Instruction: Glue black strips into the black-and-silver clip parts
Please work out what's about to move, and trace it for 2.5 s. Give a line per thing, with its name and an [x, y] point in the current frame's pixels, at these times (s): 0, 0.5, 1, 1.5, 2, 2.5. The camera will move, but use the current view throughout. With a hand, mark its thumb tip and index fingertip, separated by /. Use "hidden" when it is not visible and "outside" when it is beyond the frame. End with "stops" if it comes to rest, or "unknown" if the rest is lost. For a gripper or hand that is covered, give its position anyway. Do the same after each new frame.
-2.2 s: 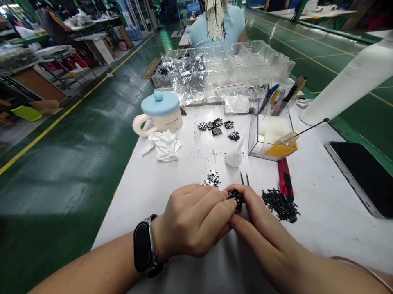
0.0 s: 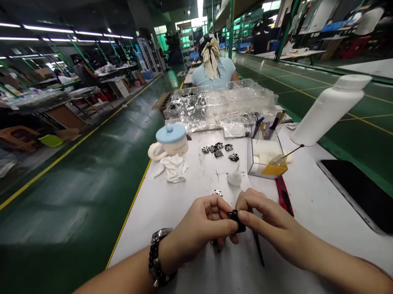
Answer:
small translucent glue bottle: [234, 178] [234, 178] [253, 178] [294, 193] [291, 195] [299, 199]
left hand: [242, 228]/[231, 215] [232, 223]/[227, 215] [233, 225]/[230, 218] [236, 229]/[233, 222] [236, 228]/[233, 223] [234, 226]/[232, 220]
right hand: [236, 211]/[245, 228] [235, 187]/[243, 171] [251, 172]/[260, 177] [283, 191]/[297, 194] [282, 196]/[294, 201] [288, 200]/[295, 201]

